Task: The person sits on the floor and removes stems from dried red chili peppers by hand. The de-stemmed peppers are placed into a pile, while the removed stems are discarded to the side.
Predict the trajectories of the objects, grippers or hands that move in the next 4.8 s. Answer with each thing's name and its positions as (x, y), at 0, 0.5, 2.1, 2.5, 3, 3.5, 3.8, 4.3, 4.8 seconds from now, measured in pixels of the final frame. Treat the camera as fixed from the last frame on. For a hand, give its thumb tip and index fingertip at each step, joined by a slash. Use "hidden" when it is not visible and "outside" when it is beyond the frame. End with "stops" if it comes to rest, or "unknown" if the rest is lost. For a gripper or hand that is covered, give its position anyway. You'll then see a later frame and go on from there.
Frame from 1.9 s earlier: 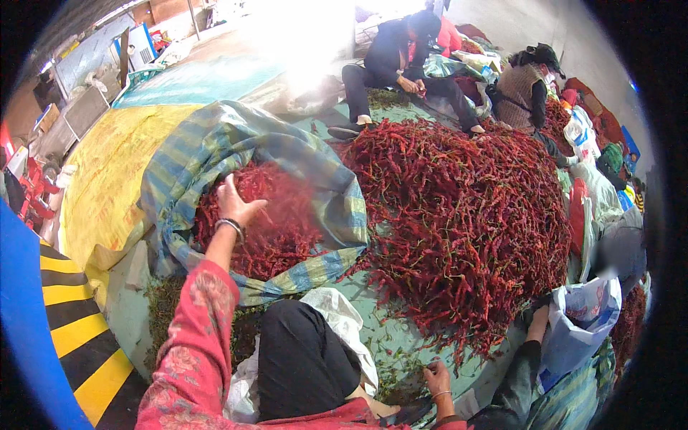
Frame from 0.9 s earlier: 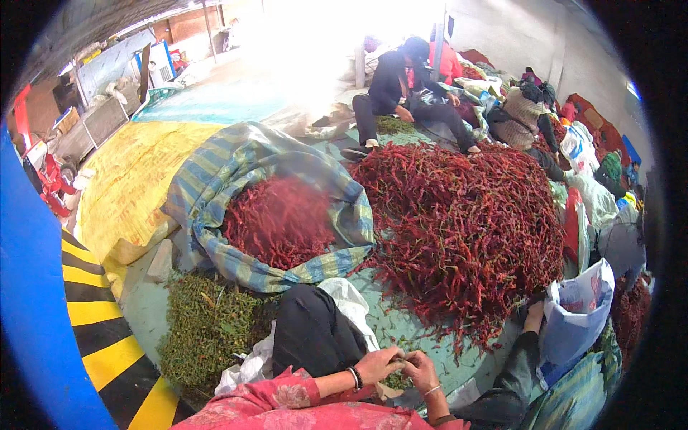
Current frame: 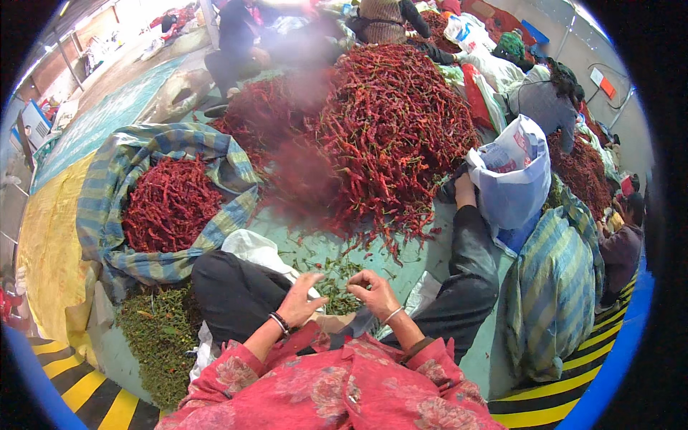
left hand: (323, 300)/(322, 275) (289, 267)/(292, 270) (356, 289)/(350, 286) (305, 257)/(306, 252) (315, 271)/(310, 267) (333, 272)/(334, 270) (328, 268)/(330, 271) (330, 270)/(330, 274) (306, 261)/(309, 266)
right hand: (351, 288)/(351, 284) (353, 289)/(352, 284) (358, 279)/(364, 271) (365, 276)/(365, 268) (372, 265)/(374, 258) (340, 274)/(343, 271) (336, 271)/(339, 270) (335, 274)/(341, 282) (357, 268)/(358, 264)

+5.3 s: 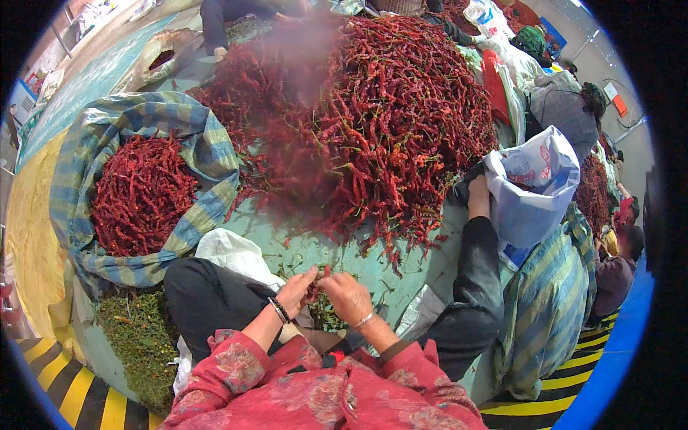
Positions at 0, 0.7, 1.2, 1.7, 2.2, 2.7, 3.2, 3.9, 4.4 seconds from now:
small handful of chili pepper scraps: (312, 290) (326, 305) (315, 302) (318, 296) (316, 286) (319, 297) (314, 288) (314, 295) (318, 298)
left hand: (314, 270)/(323, 277) (328, 304)/(327, 301) (323, 280)/(324, 285) (324, 278)/(324, 279) (331, 286)/(326, 289) (325, 278)/(323, 286) (316, 271)/(314, 280) (319, 274)/(316, 281) (325, 275)/(322, 278)
right hand: (332, 290)/(325, 286) (331, 284)/(333, 275) (397, 263)/(401, 262) (344, 282)/(346, 277) (328, 302)/(328, 280) (386, 247)/(396, 246) (361, 261)/(364, 255) (353, 257)/(360, 253) (346, 277)/(350, 281)

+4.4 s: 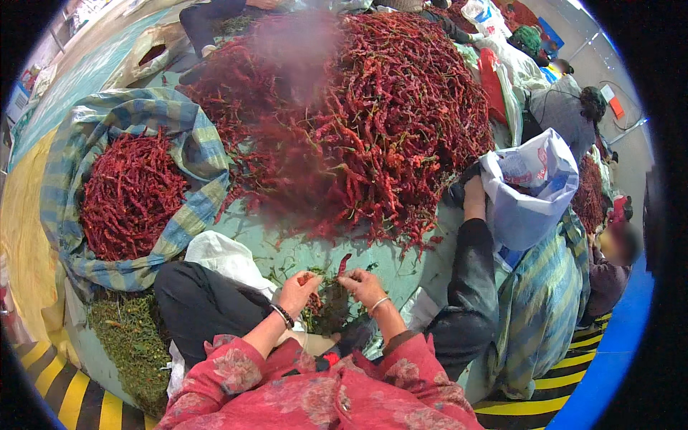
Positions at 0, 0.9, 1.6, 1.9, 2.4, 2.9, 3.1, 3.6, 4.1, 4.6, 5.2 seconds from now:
small handful of chili pepper scraps: (313, 300) (309, 297) (313, 294) (309, 293) (338, 267) (408, 215) hidden hidden hidden hidden hidden
left hand: (319, 278)/(317, 280) (312, 278)/(310, 280) (323, 282)/(320, 279) (310, 275)/(310, 278) (350, 265)/(339, 266) (361, 267)/(348, 234) (340, 287)/(337, 267) (322, 304)/(334, 293) (289, 299)/(280, 290) (269, 294)/(263, 289) (268, 278)/(246, 271)
right hand: (341, 279)/(345, 283) (313, 340)/(312, 340) (338, 289)/(338, 284) (336, 284)/(334, 279) (346, 263)/(327, 265) (410, 201)/(405, 208) (526, 163)/(527, 170) (382, 287)/(380, 276) (362, 307)/(358, 296) (362, 311)/(362, 300) (365, 306)/(364, 298)

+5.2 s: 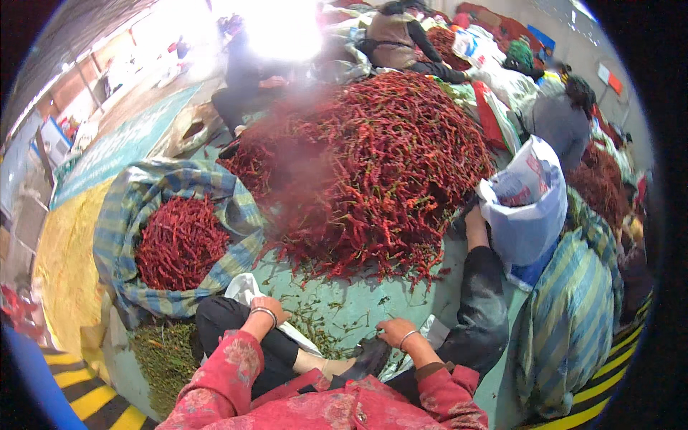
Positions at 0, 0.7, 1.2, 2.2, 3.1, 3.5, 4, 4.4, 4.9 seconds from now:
bunch of dried red chili peppers: hidden hidden (331, 298) (326, 285) (305, 278) (321, 273) (320, 310) (291, 277) (303, 281)
left hand: (291, 316)/(273, 311) (320, 293)/(315, 290) (341, 308)/(345, 299) (327, 288)/(330, 278) (316, 276)/(313, 277) (329, 279)/(328, 266) (331, 292)/(334, 300) (298, 267)/(298, 276) (311, 273)/(312, 292)
right hand: (378, 337)/(378, 331) (353, 224)/(352, 220) (329, 288)/(337, 287) (331, 278)/(336, 281) (331, 209)/(337, 198) (333, 263)/(336, 255) (344, 277)/(346, 271) (315, 267)/(324, 265) (295, 342)/(295, 341)

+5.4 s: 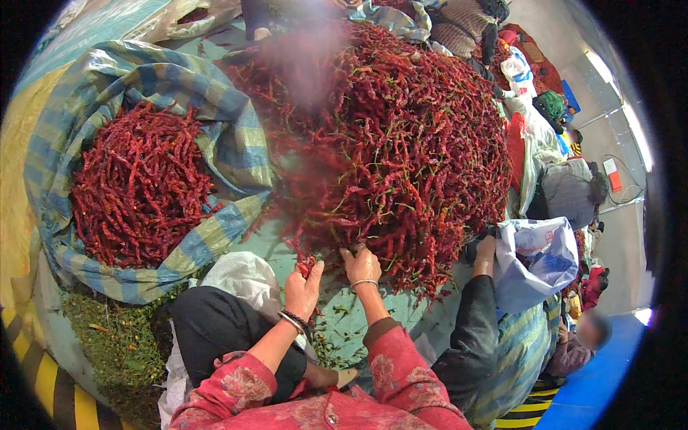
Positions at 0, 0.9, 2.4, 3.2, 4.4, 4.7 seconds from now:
bunch of dried red chili peppers: (305, 268) (328, 283) (320, 286) (303, 277) (307, 284) (310, 281)
left hand: (319, 264)/(313, 279) (335, 280)/(344, 271) (338, 275)/(334, 278) (317, 264)/(315, 269) (326, 275)/(318, 271) (328, 273)/(317, 270)
right hand: (345, 252)/(357, 250) (347, 291)/(344, 293) (343, 298)/(344, 291) (333, 276)/(336, 270) (356, 294)/(355, 283) (356, 276)/(355, 265)

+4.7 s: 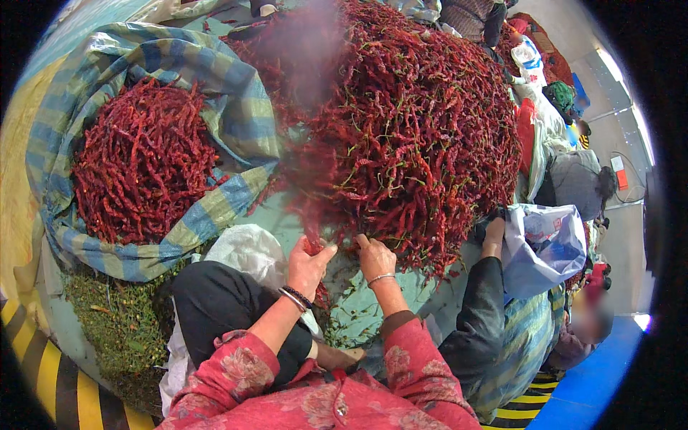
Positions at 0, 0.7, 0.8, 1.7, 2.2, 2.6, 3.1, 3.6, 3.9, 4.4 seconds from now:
bunch of dried red chili peppers: (314, 256) (321, 261) (324, 261) (315, 262) (326, 263) (307, 253) (334, 269) (333, 274) (337, 275) (348, 286)
left hand: (332, 247)/(321, 244) (343, 251)/(340, 249) (342, 249)/(339, 248) (334, 252)/(326, 247) (347, 259)/(341, 258) (323, 236)/(321, 246) (351, 264)/(350, 261) (347, 277)/(346, 279) (351, 278)/(346, 284) (368, 306)/(362, 310)
right hand: (360, 252)/(360, 240) (366, 269)/(373, 255) (358, 275)/(361, 264) (378, 252)/(380, 250) (351, 270)/(356, 268) (353, 272)/(361, 260) (357, 265)/(362, 262) (353, 270)/(358, 271) (355, 269)/(356, 275) (369, 277)/(368, 284)

